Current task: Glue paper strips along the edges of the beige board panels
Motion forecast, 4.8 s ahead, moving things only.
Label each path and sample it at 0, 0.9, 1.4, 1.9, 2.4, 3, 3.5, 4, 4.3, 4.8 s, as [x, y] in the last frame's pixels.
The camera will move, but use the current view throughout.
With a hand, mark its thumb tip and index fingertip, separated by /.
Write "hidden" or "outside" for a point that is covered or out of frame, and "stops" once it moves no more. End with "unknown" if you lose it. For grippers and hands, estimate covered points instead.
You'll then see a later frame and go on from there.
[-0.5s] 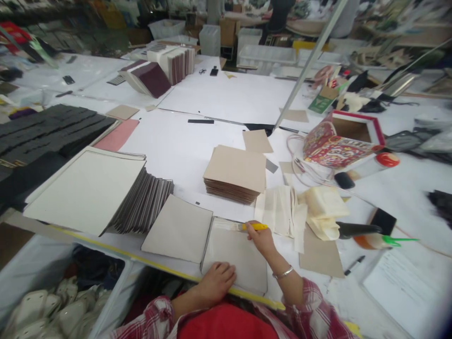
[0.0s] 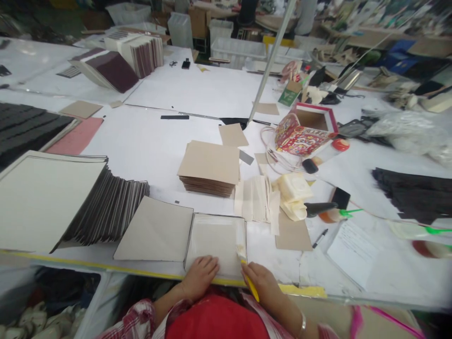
yellow-handled glue brush: [249, 278] [236, 224] [278, 217] [275, 210] [252, 166] [258, 250] [248, 244] [246, 245] [248, 246] [245, 243]
beige board sheet: [210, 162] [210, 162] [210, 162] [213, 163] [209, 162] [220, 246] [218, 237] stops
left hand: [213, 277]/[220, 267] [214, 279]/[220, 267] [213, 183]/[214, 167] [209, 181]/[210, 171] [209, 179]/[213, 176] [192, 237]/[193, 241] [192, 228]/[192, 233] stops
right hand: [246, 273]/[240, 266] [230, 220]/[228, 223] [274, 212]/[272, 202] [270, 203]/[264, 198] [243, 163]/[251, 164] [249, 247]/[253, 248] [242, 241]/[244, 240] [245, 242]/[244, 242] [248, 244]/[244, 242] [246, 244]/[242, 238]

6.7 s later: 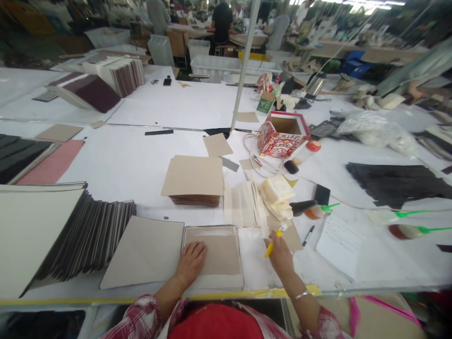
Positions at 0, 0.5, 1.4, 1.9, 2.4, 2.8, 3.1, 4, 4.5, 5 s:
yellow-handled glue brush: [273, 244] [264, 256] [240, 245] [235, 232] [234, 231] [233, 231] [235, 231] [225, 252] [323, 228] [319, 230]
dark-edged grey panel: [145, 251] [145, 251] [145, 251] [145, 251] [145, 251] [145, 251] [145, 251] [153, 250] [175, 253] [198, 257]
cream paper strip: hidden [261, 229] [210, 259] [212, 233] [212, 232] [211, 232] [210, 233] [208, 233] [208, 233] hidden
left hand: [203, 257]/[209, 248] [213, 261]/[215, 244] [201, 261]/[203, 257] [193, 231]/[189, 237] [193, 231]/[188, 237] [193, 231]/[188, 236] [190, 232]/[185, 224] [128, 252]/[116, 249] unknown
right hand: [267, 242]/[269, 236] [262, 252]/[257, 248] [232, 245]/[233, 242] [230, 230]/[232, 227] [230, 230]/[232, 226] [230, 229]/[231, 226] [229, 231]/[230, 225] [221, 254]/[218, 249] [317, 222]/[311, 223] [311, 222]/[304, 223]

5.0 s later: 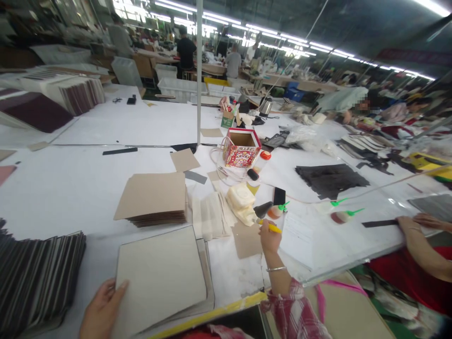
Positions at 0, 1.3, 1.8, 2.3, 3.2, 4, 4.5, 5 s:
yellow-handled glue brush: [271, 227] [272, 225] hidden hidden [137, 164] [175, 182] [129, 184] [192, 219]
dark-edged grey panel: [161, 281] [172, 281] [172, 281] [163, 283] stops
beige board sheet: [152, 195] [152, 195] [152, 195] [152, 195] [152, 195] [152, 195] [152, 195] [125, 205]
left hand: [134, 280]/[132, 280] [142, 281]/[142, 275] [140, 282]/[140, 278] [147, 293]/[152, 282] [158, 210]/[162, 200] [156, 209]/[159, 207] [157, 208]/[162, 199] [104, 229]/[97, 220]

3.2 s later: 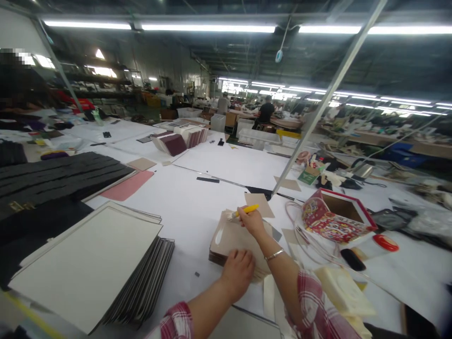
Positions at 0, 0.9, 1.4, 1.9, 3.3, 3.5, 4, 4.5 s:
yellow-handled glue brush: [246, 211] [297, 255] [255, 239] [319, 321] outside outside outside outside
beige board sheet: [239, 240] [239, 240] [239, 240] [234, 251] outside outside outside outside
left hand: [252, 268]/[256, 257] [251, 265]/[251, 263] [254, 266]/[259, 257] [239, 284]/[227, 266] outside outside outside outside/[204, 332]
right hand: [240, 209]/[239, 215] [282, 247]/[278, 253] [249, 234]/[244, 233] [307, 308]/[306, 306] outside outside outside outside

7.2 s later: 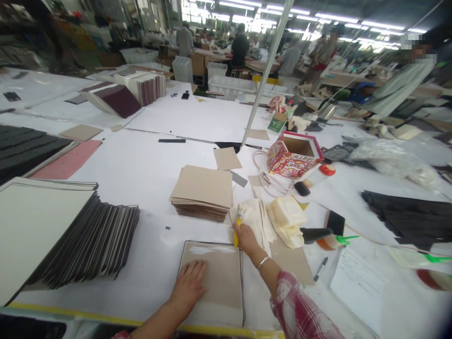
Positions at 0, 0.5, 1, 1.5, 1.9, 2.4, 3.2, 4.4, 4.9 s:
yellow-handled glue brush: [237, 229] [253, 233] [278, 240] [283, 251] [271, 264] [243, 262] [239, 257] [219, 270] [223, 265]
cream paper strip: [234, 218] [240, 227] [249, 247] [265, 245] [234, 276] [211, 255] stops
long cream paper strip: hidden hidden [259, 255] [273, 275] [271, 270] [269, 263] stops
left hand: [203, 286]/[207, 264] [207, 267]/[207, 244] [250, 234]/[244, 239] [254, 242]/[250, 251] [238, 266]/[230, 274] [189, 255]/[186, 263] [189, 249]/[185, 257] [204, 276]/[207, 256] [194, 272]/[192, 251]
right hand: [240, 234]/[234, 229] [248, 232]/[245, 230] [268, 237]/[271, 234] [279, 252]/[276, 245] [261, 265]/[263, 254] [235, 260]/[237, 257] [233, 255]/[234, 250] [221, 271]/[216, 261] [224, 269]/[218, 260]

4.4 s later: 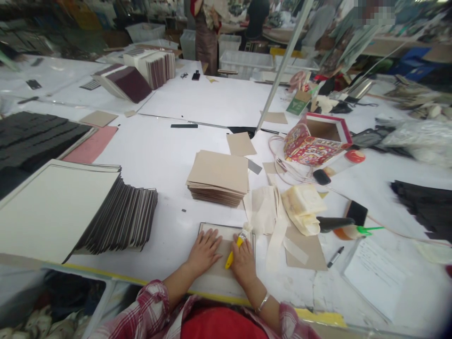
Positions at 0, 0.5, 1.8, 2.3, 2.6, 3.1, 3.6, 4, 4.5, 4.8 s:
yellow-handled glue brush: [234, 251] [239, 247] hidden [248, 250] [223, 269] [266, 266] [283, 242] [206, 156] [264, 145] [258, 207]
dark-edged grey panel: [53, 207] [53, 207] [44, 205] [129, 234] [170, 248] [229, 268] [222, 239] stops
left hand: [221, 255]/[222, 238] [211, 251]/[208, 233] [30, 207]/outside unknown

